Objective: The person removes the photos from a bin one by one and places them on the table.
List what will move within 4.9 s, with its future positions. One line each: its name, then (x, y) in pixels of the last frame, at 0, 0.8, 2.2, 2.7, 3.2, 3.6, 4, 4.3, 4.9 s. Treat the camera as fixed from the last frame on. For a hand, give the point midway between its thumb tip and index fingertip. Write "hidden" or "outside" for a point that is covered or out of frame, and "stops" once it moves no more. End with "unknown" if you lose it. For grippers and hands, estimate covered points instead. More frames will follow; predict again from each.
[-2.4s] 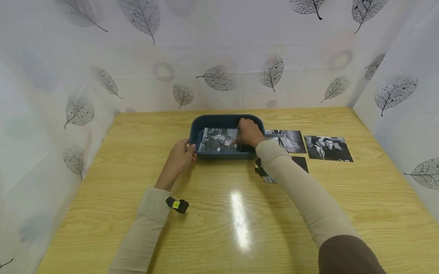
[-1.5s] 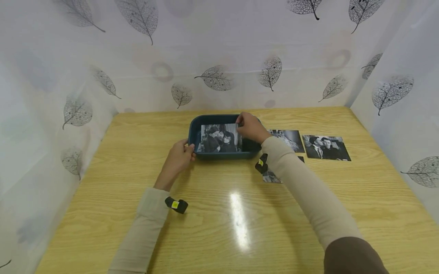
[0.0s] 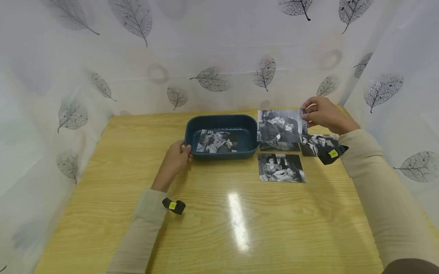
black-and-white photo of a couple: (282, 130) (322, 156) hidden hidden (321, 172) stops
right hand: (300, 113) (343, 147) unknown

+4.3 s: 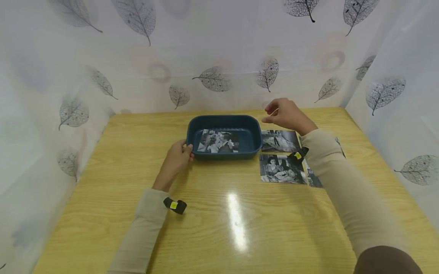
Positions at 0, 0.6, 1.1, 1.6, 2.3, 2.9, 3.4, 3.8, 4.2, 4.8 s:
black-and-white photo of a group: (219, 142) (218, 142) (217, 141) (218, 140) (220, 137) (231, 126) (237, 139) (236, 163) (234, 179) (235, 185)
right hand: (264, 116) (235, 136) (232, 144) (232, 140) (238, 128) (252, 117) (257, 129) (254, 150) (252, 165) (250, 172)

